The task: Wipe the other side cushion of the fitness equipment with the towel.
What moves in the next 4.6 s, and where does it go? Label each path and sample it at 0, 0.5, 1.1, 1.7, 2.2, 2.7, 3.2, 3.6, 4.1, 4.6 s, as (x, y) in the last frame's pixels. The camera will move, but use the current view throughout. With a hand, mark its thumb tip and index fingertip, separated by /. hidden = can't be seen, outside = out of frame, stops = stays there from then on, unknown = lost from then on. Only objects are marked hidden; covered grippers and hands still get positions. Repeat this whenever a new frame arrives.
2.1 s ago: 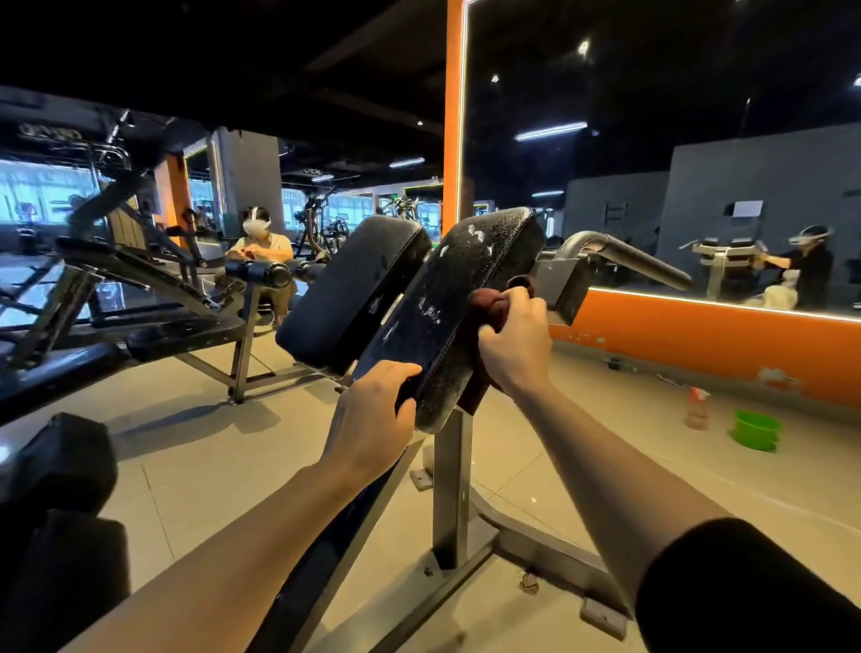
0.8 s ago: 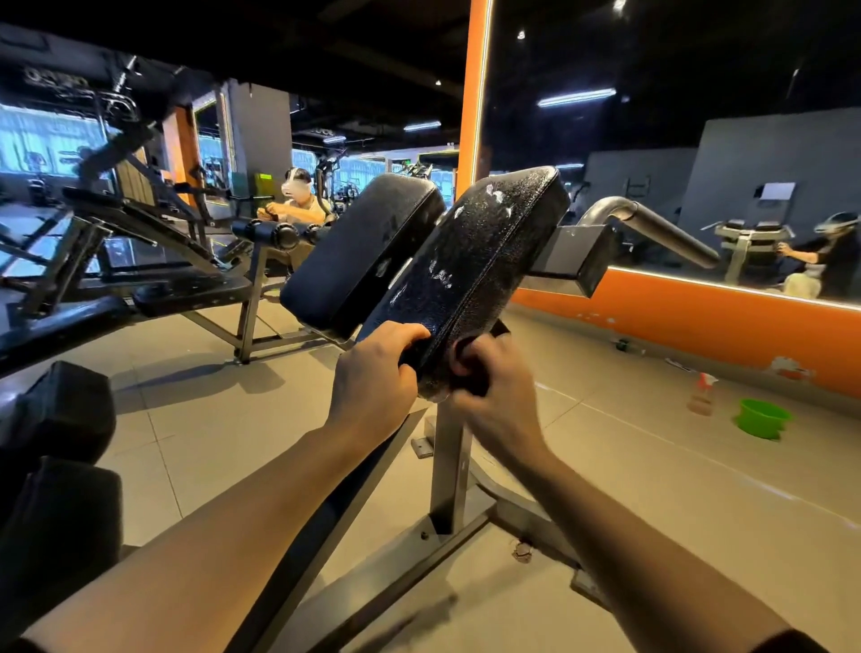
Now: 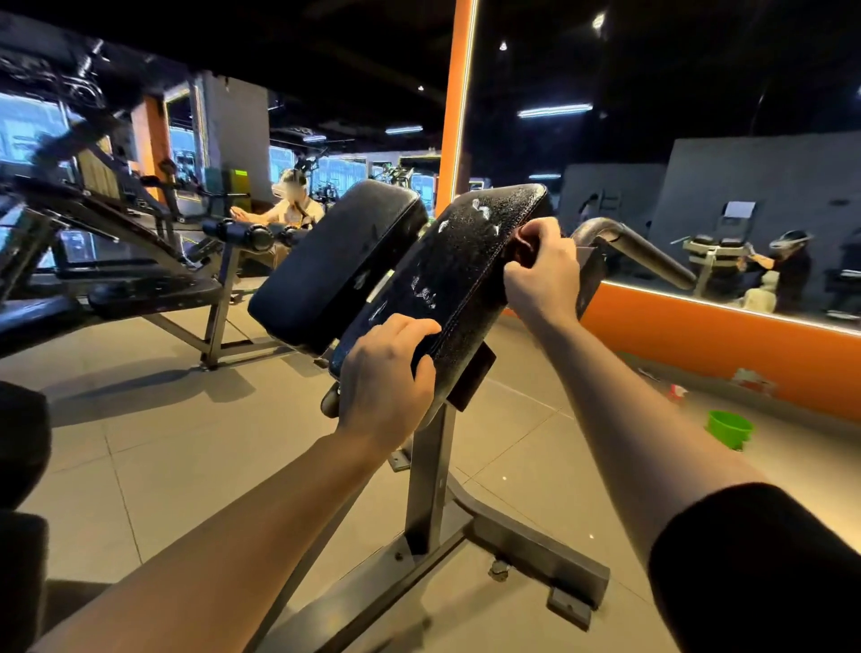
dark reddish-brown towel: (526, 248) (478, 349) (472, 301) (529, 212) (541, 207) (532, 219) (495, 311) (511, 271) (533, 230) (540, 214)
left hand: (424, 352)/(433, 323) (399, 368)/(420, 335) (479, 314)/(470, 262) (535, 266)/(550, 238) (525, 267)/(552, 236) (510, 269)/(533, 250) (483, 364)/(504, 353) (508, 337)/(520, 312) (542, 287)/(541, 268) (528, 268)/(548, 237)
right hand: (516, 263)/(520, 231) (462, 353)/(469, 330) (467, 326)/(487, 270) (544, 312)/(561, 256) (554, 307)/(560, 252) (558, 309)/(563, 259) (545, 314)/(561, 250) (546, 311)/(560, 248) (552, 311)/(563, 243) (552, 309)/(563, 241)

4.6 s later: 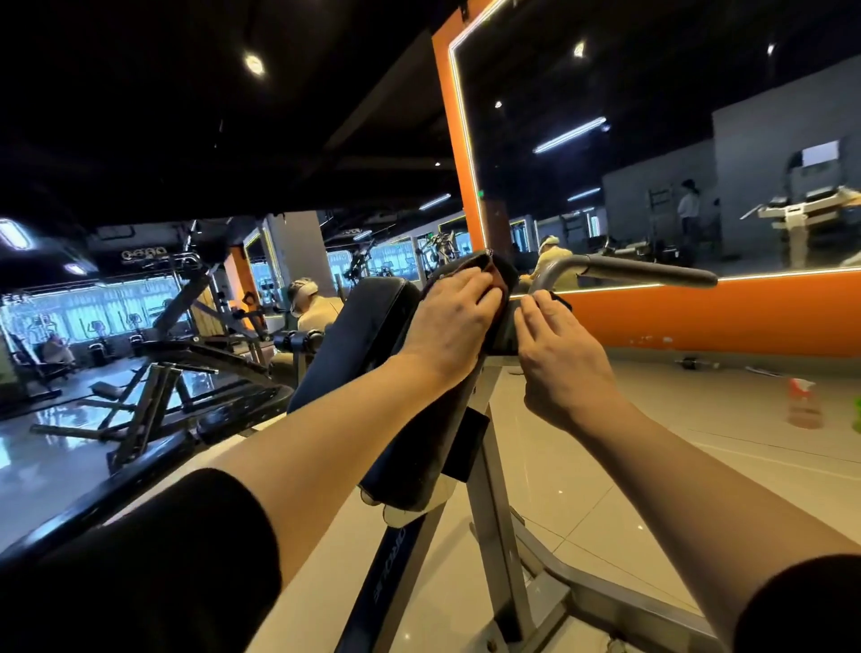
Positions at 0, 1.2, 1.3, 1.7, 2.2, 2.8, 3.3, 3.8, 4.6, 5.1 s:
dark reddish-brown towel: (478, 280) (469, 335) (462, 367) (472, 351) (427, 437) (467, 349) (463, 370) (443, 398) (473, 442) (492, 449)
left hand: (482, 331)/(494, 296) (472, 398)/(486, 355) (463, 441)/(476, 393) (464, 418)/(484, 377) (438, 485)/(418, 436) (394, 472)/(381, 437) (380, 485)/(378, 443) (363, 487)/(378, 444) (468, 469)/(454, 426) (445, 442)/(442, 425)
right hand: (521, 362)/(510, 296) (507, 390)/(509, 315) (507, 394)/(510, 317) (503, 396)/(505, 316) (470, 426)/(472, 412) (468, 380)/(473, 327) (442, 395)/(457, 363) (429, 429)/(435, 384) (478, 448)/(490, 391) (463, 462)/(475, 413)

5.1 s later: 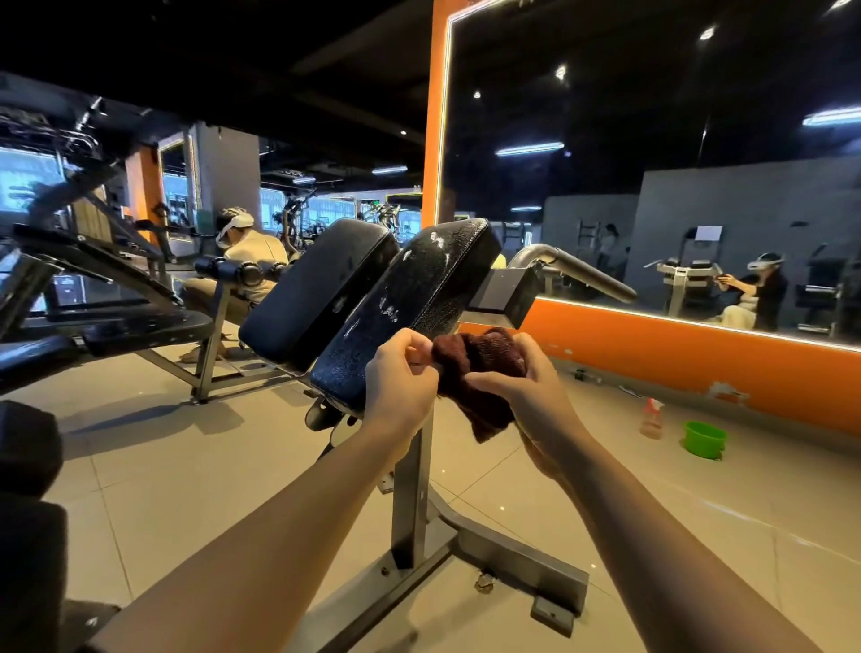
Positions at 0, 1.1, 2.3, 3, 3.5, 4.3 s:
dark reddish-brown towel: (479, 374) (447, 332) (376, 426) (441, 325) (444, 322) (443, 334)
left hand: (434, 367)/(437, 352) (373, 377)/(370, 344) (348, 375)/(367, 350) stops
right hand: (460, 378)/(476, 343) (443, 329)/(453, 308) (358, 430)/(364, 398) (431, 334)/(435, 308) (433, 325)/(442, 303) (437, 329)/(444, 304)

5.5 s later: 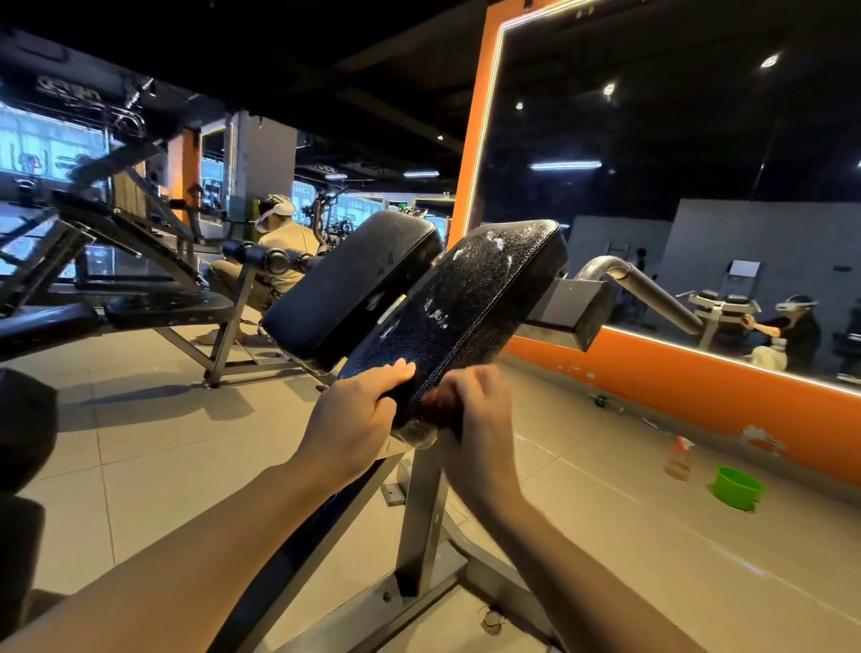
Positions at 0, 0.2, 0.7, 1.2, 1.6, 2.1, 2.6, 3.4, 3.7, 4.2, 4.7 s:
dark reddish-brown towel: (443, 405) (469, 394) (422, 459) (470, 427) (473, 343) (473, 353) (396, 464) (478, 388) (448, 426) (442, 421) (460, 408)
left hand: (381, 387)/(406, 356) (378, 389)/(405, 355) (387, 403)/(410, 362) (472, 413)/(473, 359) (487, 333)/(500, 296) (491, 384)/(497, 360) (417, 469)/(456, 445) (473, 405)/(496, 389) (443, 457)/(458, 446) (428, 457)/(462, 448) (421, 454)/(465, 441)
right hand: (440, 417)/(434, 395) (459, 413)/(476, 365) (410, 483)/(408, 454) (452, 402)/(464, 375) (553, 372)/(573, 326) (551, 358)/(561, 293) (547, 361)/(558, 298) (548, 362)/(559, 298) (551, 359)/(561, 298) (546, 361)/(559, 299) (543, 364)/(558, 299)

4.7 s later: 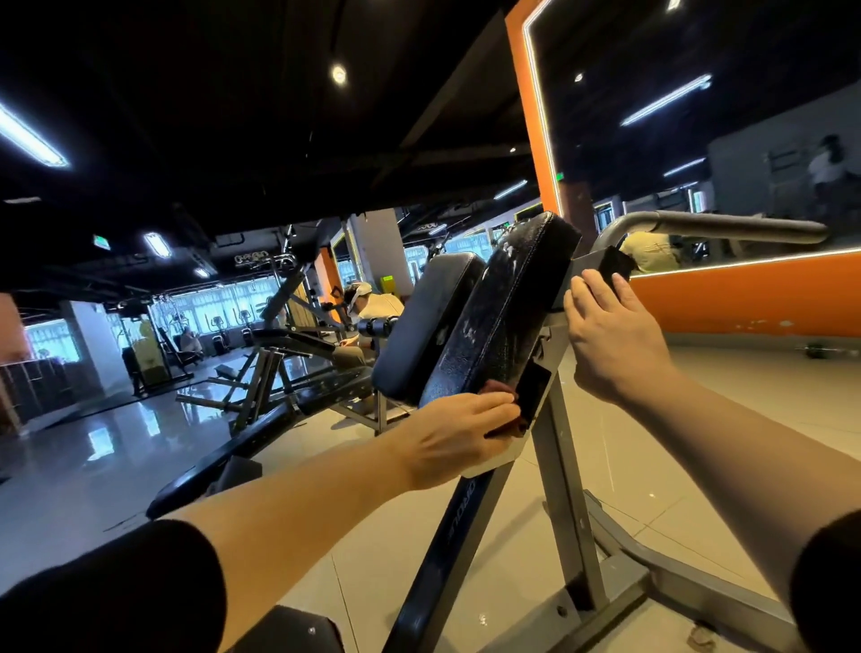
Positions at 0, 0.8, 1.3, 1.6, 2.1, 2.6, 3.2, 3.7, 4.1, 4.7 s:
dark reddish-brown towel: (496, 405) (504, 340) (520, 358) (492, 442) (502, 397) (500, 430) (506, 421) (486, 426) (498, 366) (515, 351)
left hand: (474, 452)/(508, 433) (519, 390)/(523, 361) (522, 377)/(529, 345) (498, 445)/(504, 431) (502, 418)/(503, 403) (499, 438)/(503, 420) (508, 447)/(518, 438) (475, 463)/(494, 451) (497, 356)/(496, 332) (531, 415)/(527, 355)

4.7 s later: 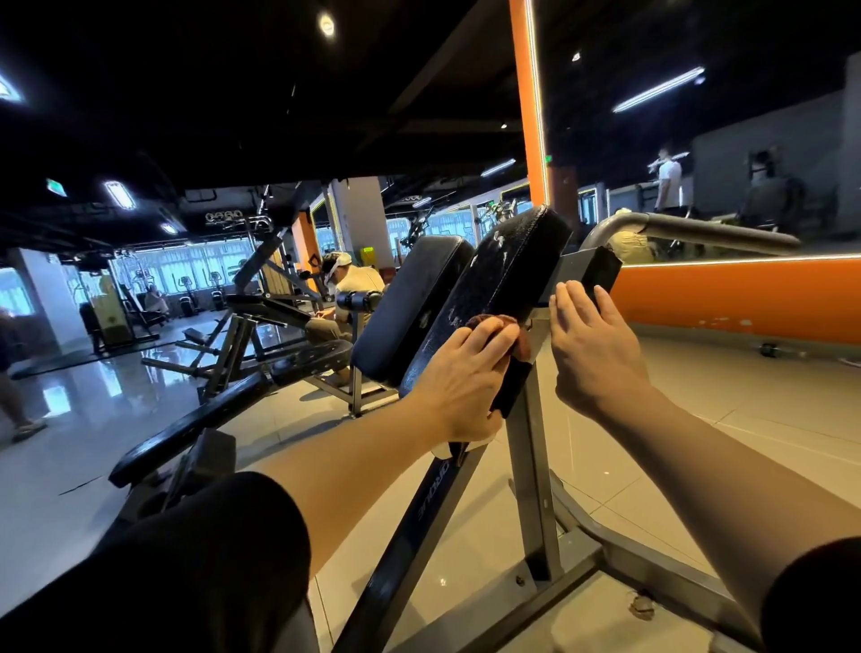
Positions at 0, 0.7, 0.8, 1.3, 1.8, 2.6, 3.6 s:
dark reddish-brown towel: (498, 345) (504, 388) (488, 439) (513, 376) (401, 297) (467, 257) (470, 258)
left hand: (509, 409)/(509, 349) (498, 405)/(498, 381) (493, 445)/(495, 430) (506, 395)/(507, 381) (389, 307)/(392, 287) (465, 263)/(475, 242) (470, 275)/(472, 272)
right hand: (550, 353)/(546, 289) (545, 354)/(545, 289) (547, 352)/(544, 291) (546, 357)/(543, 291) (502, 305)/(509, 282) (458, 273)/(464, 228) (462, 287)/(473, 243)

